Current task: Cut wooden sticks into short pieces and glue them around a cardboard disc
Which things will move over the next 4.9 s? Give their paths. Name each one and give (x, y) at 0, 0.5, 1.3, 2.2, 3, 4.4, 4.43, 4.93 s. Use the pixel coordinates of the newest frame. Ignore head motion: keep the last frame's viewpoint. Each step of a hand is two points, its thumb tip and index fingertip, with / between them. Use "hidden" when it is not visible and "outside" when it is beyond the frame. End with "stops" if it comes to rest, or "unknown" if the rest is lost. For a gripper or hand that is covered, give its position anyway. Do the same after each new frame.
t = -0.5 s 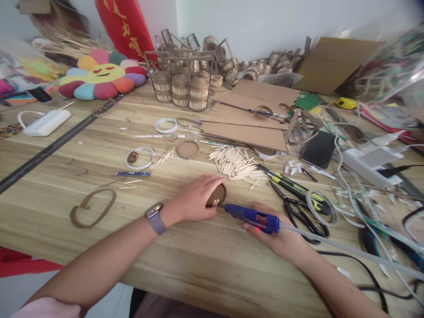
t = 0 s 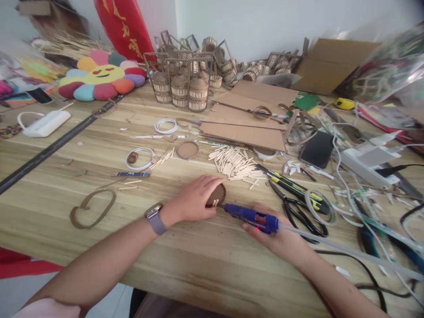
blue hot glue gun: (256, 218) (256, 218) (259, 224) (253, 226) stops
short wooden stick: hidden hidden hidden hidden (226, 197) (219, 204) stops
left hand: (211, 205)/(227, 182) (211, 205)/(227, 182) (212, 205)/(225, 181) (212, 205)/(226, 181) (213, 206)/(226, 182) (217, 212)/(227, 183) (218, 212)/(227, 183) (218, 205)/(229, 186)
right hand: (242, 222)/(252, 230) (243, 221)/(253, 231) (255, 221)/(272, 238) (236, 180)/(233, 182) (231, 196)/(229, 196) (222, 202)/(223, 207) (222, 202)/(223, 207) (224, 201)/(219, 198)

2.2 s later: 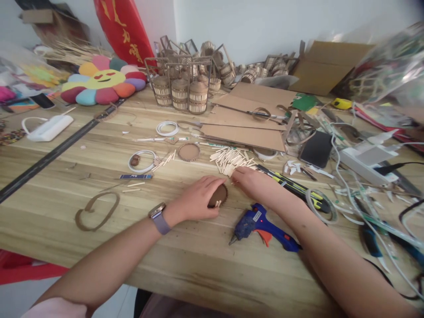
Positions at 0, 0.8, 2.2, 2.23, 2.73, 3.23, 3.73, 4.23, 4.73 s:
blue hot glue gun: (257, 223) (257, 223) (257, 223) (257, 223) (257, 223) (256, 220) (269, 215) (267, 207) (262, 208)
short wooden stick: hidden (228, 197) (221, 205) stops
left hand: (214, 206)/(227, 182) (215, 206)/(228, 183) (219, 212)/(229, 184) (220, 212)/(229, 184) (221, 205)/(230, 186) stops
right hand: (237, 181)/(234, 182) (233, 196)/(231, 197) (224, 202)/(225, 207) (224, 202)/(225, 207) (226, 201)/(221, 199) (274, 236)/(269, 228) (284, 226)/(274, 218) (255, 216)/(250, 213) (253, 217)/(245, 211)

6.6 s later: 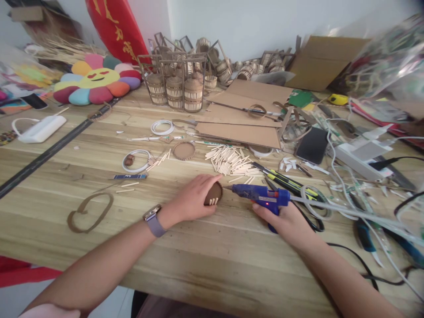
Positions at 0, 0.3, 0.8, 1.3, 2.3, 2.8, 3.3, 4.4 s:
blue hot glue gun: (265, 196) (259, 225) (250, 229) stops
right hand: (253, 205)/(249, 205) (259, 237)/(268, 245) (255, 192)/(255, 199) (234, 182)/(227, 180) (223, 201)/(218, 201) (224, 201)/(219, 203) (222, 199)/(219, 203) (249, 207)/(255, 212)

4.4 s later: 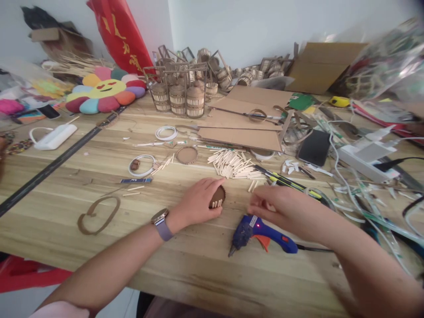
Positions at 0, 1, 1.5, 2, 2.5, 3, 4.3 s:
blue hot glue gun: (255, 229) (281, 197) (265, 204) (259, 209) (259, 209) (261, 207) (258, 239)
right hand: (251, 209)/(258, 215) (268, 210)/(267, 210) (253, 212)/(246, 208) (250, 216)/(245, 212) (249, 215)/(243, 211) (250, 211)/(244, 209) (254, 189)/(250, 191)

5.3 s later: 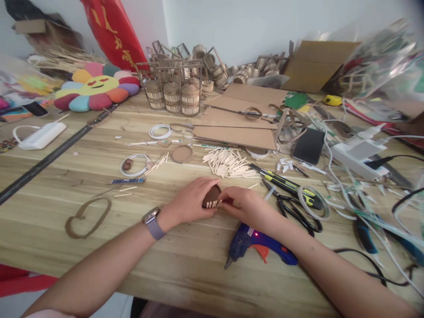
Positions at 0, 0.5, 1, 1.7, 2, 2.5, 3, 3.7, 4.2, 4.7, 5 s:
blue hot glue gun: (251, 238) (251, 238) (251, 238) (252, 235) (253, 231) (262, 190) (264, 211) (254, 214) (254, 214) (254, 215) (265, 212)
right hand: (223, 204)/(220, 207) (222, 205)/(220, 210) (221, 205)/(219, 209) (275, 251)/(271, 245) (278, 243)/(273, 240) (252, 209)/(249, 207) (249, 217)/(245, 212) (243, 221)/(242, 218) (243, 221)/(242, 219) (242, 219)/(242, 216) (256, 221)/(259, 235)

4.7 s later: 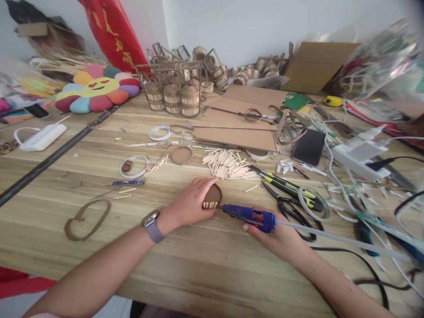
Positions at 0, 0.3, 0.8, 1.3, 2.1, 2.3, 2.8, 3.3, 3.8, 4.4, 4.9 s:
blue hot glue gun: (253, 217) (264, 216) (254, 231) (248, 237) (248, 237) (248, 237) (248, 237) (248, 237) (248, 237) (248, 237) (247, 229)
right hand: (242, 221)/(241, 218) (255, 223)/(259, 237) (254, 228)/(275, 247) (257, 187)/(248, 189) (223, 204)/(220, 206) (223, 205)/(219, 207) (221, 206)/(218, 208) (220, 206)/(218, 210) (220, 205)/(218, 209) (266, 245)/(275, 248) (270, 241)/(271, 238)

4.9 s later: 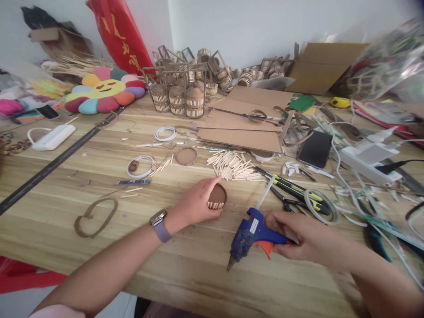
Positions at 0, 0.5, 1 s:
blue hot glue gun: (256, 230) (265, 223) (265, 209)
right hand: (277, 243)/(278, 240) (257, 233)/(257, 232) (253, 217)/(249, 212)

